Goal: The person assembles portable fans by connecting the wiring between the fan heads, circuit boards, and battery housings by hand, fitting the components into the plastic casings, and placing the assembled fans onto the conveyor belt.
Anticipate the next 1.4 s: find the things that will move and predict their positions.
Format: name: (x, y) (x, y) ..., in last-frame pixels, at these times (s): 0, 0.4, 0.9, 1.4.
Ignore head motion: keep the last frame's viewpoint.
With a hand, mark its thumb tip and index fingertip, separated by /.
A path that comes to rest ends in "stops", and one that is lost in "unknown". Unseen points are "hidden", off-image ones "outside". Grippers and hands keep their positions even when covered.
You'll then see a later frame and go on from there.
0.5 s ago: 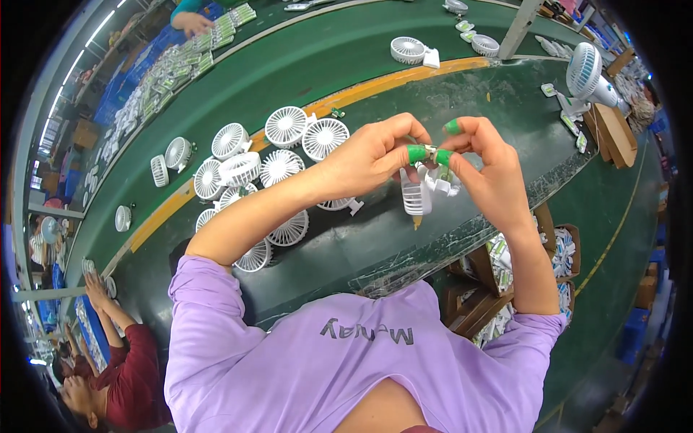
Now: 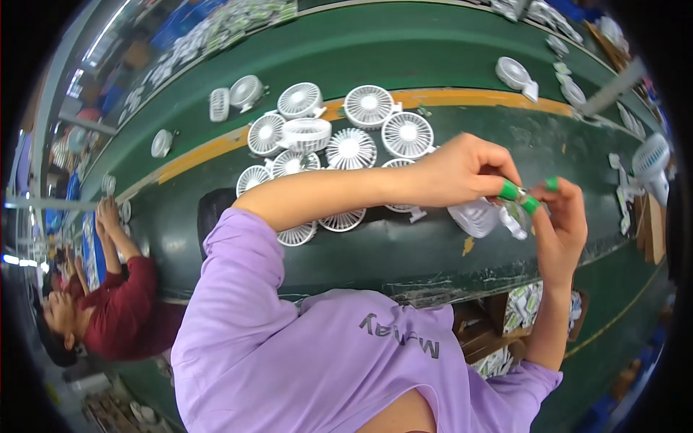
small green circuit board: (521, 196) (504, 192) (509, 202) (507, 228)
white fan head with neck: (480, 214) (474, 203) (484, 207) (488, 238)
left hand: (506, 189)/(511, 191) (487, 189)/(495, 190) (486, 194)/(501, 194) (483, 219)/(499, 221)
right hand: (531, 206)/(545, 183) (519, 199)/(529, 173) (522, 208)/(533, 187) (521, 234)/(536, 213)

